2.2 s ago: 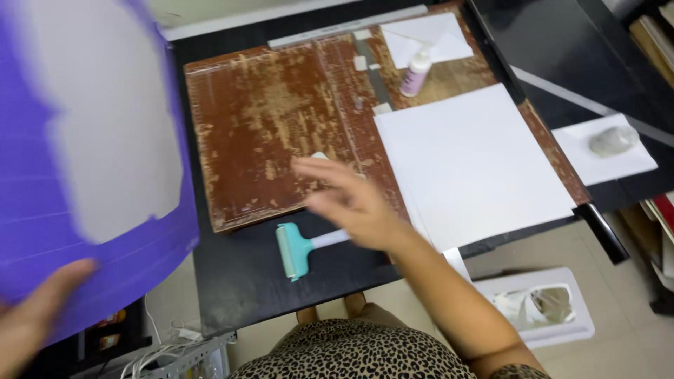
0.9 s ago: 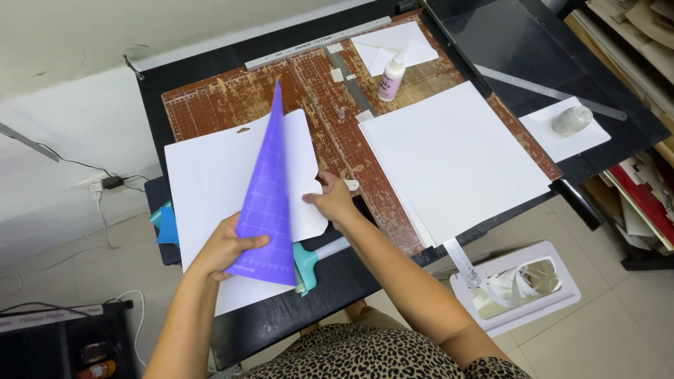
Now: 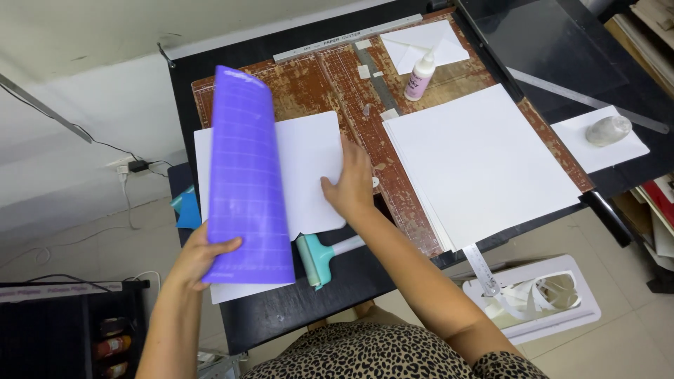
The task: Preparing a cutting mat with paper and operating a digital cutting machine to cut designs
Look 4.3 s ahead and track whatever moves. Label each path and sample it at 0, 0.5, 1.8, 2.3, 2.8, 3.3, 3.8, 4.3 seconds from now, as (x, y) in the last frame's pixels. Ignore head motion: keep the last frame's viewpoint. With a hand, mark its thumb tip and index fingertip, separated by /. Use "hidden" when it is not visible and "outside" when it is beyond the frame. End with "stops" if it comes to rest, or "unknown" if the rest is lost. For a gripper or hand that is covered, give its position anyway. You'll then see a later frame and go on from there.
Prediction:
purple cutting mat: (246, 189) (245, 183) hidden hidden (210, 184) (221, 168) (234, 159) (263, 153)
white die-cut envelope blank: (309, 174) (309, 163) (284, 181) (459, 91) (571, 64) (558, 81) stops
white bone folder: (374, 181) (374, 181) (374, 181) (374, 181) (374, 181) (374, 181) (390, 159) (393, 173)
right hand: (324, 180)/(339, 141) (284, 209)/(279, 180) (337, 239)/(304, 204) (550, 88)/(547, 84) (591, 116)/(602, 102) (407, 186)/(408, 171) (382, 182)/(383, 174) (371, 112)/(364, 98)

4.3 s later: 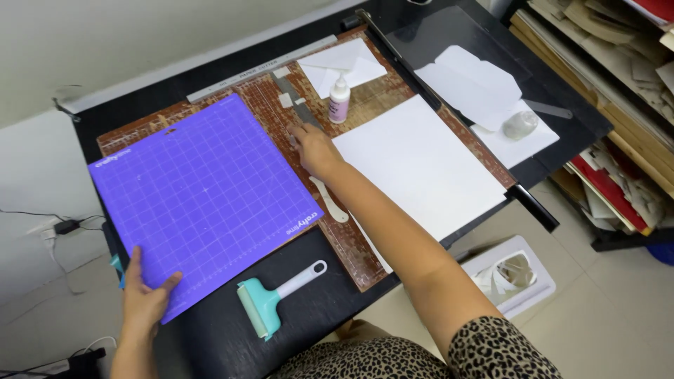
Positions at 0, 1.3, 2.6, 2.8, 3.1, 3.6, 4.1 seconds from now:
white square paper sheet: (421, 174) (403, 178) (327, 172) (254, 199) (225, 190) (227, 184) (227, 184)
left hand: (178, 271)/(136, 248) (288, 249)/(286, 240) (262, 230)/(231, 203) (218, 254)/(177, 225) (163, 214)/(129, 199) (151, 203)/(136, 193) (150, 205)/(136, 195)
right hand: (297, 143)/(288, 130) (448, 180)/(486, 156) (414, 198)/(418, 168) (314, 178)/(317, 156) (274, 166)/(274, 139) (276, 159)/(269, 134) (272, 159)/(267, 136)

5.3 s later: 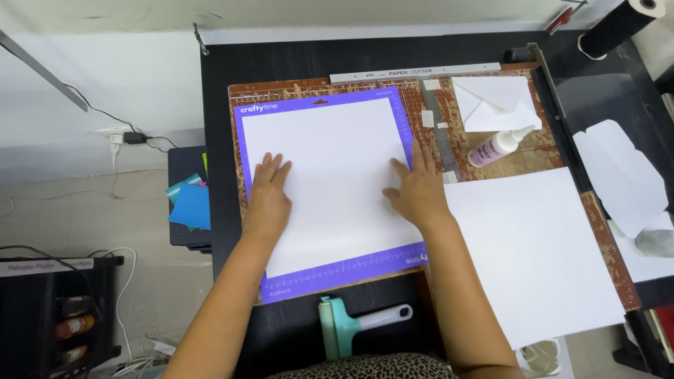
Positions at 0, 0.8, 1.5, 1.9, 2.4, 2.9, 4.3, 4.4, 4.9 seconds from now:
white square paper sheet: (332, 183) (317, 194) stops
teal roller with white handle: (348, 325) (348, 325) (344, 335) (386, 235) (352, 143) (380, 163) (275, 166) (289, 214) (434, 262)
left hand: (277, 188)/(288, 165) (286, 176)/(274, 152) (308, 194)/(272, 161) (289, 207)/(254, 180) (289, 209)/(255, 181) (289, 213)/(260, 185) (275, 268)/(247, 235) (257, 260)/(242, 232) (280, 201)/(235, 178)
right hand: (384, 190)/(394, 163) (281, 240)/(285, 194) (378, 365)/(363, 329) (399, 271)/(393, 231) (359, 171)/(353, 141) (387, 185)/(386, 158) (270, 197)/(275, 172) (289, 256)/(288, 216) (452, 323)/(456, 275)

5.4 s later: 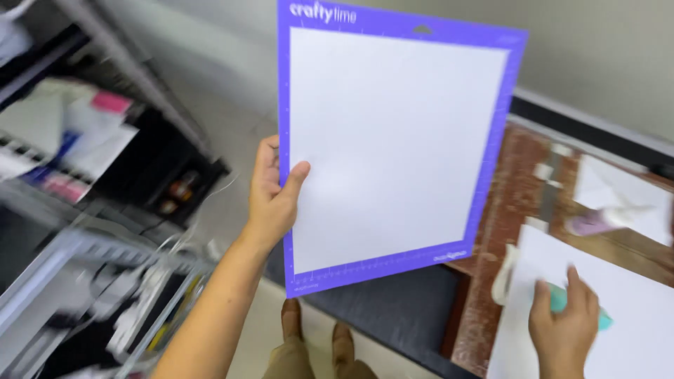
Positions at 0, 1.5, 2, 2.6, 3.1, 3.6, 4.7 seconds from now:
purple cutting mat: (390, 156) outside outside outside stops
white square paper sheet: (388, 153) outside outside outside stops
left hand: (303, 163)/(291, 144) outside outside outside outside outside outside
right hand: (538, 286)/(564, 265) outside outside outside outside outside outside

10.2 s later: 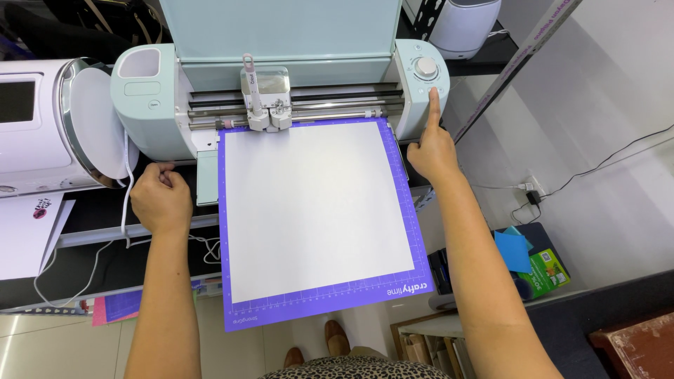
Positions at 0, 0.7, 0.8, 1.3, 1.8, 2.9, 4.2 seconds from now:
right hand: (419, 148)/(437, 92) (418, 148)/(436, 92) (418, 149)/(436, 92) (425, 164)/(444, 108) (505, 259)/(524, 241) (525, 294)/(521, 291) (526, 294)/(520, 291)

